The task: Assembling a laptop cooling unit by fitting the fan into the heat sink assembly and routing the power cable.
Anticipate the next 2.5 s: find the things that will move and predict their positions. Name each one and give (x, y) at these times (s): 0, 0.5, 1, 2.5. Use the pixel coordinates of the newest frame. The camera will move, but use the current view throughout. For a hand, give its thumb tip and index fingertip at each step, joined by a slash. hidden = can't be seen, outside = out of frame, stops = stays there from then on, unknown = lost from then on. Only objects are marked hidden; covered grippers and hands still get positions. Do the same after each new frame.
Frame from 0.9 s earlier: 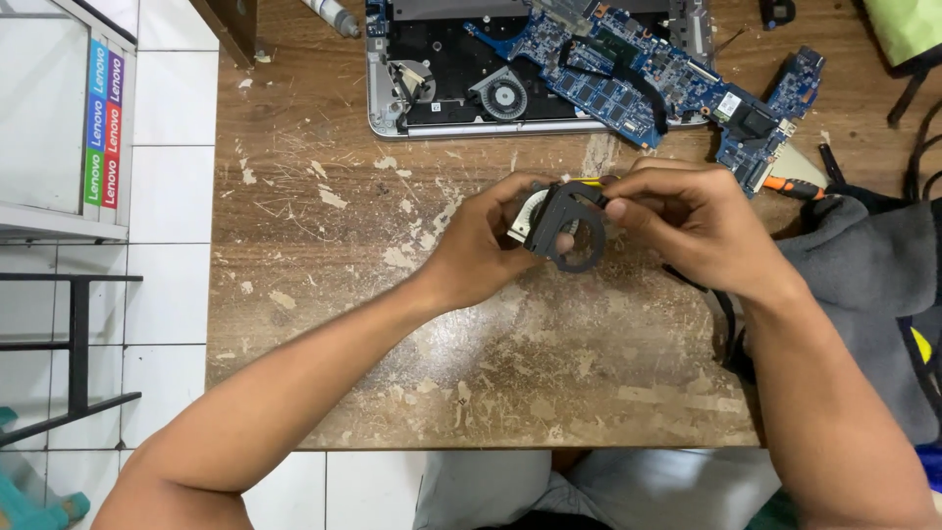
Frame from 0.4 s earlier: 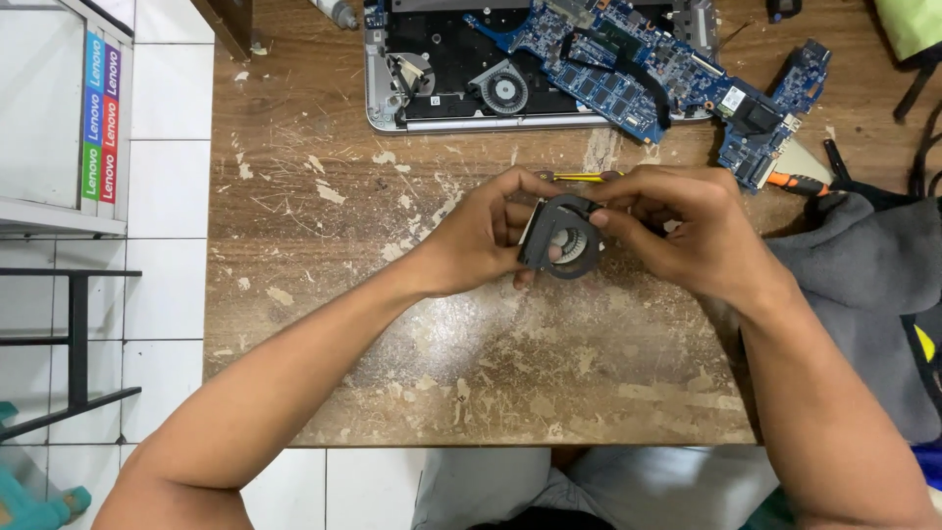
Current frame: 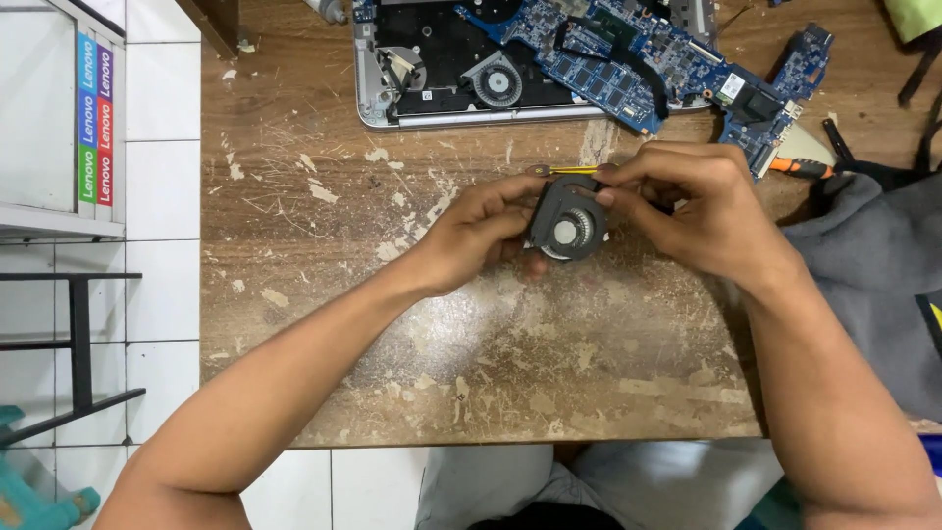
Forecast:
black fan cover with round opening: (568, 221) (561, 230) (561, 229) (547, 212)
laptop cooling fan with white blades: (565, 231) (562, 242) (564, 242) (545, 225)
left hand: (534, 219)/(566, 196) (559, 250)/(584, 208) (560, 249)/(579, 222) (541, 202)/(559, 207)
right hand: (598, 197)/(598, 183) (587, 213)/(588, 200) (585, 212)/(587, 199) (578, 217)/(582, 206)

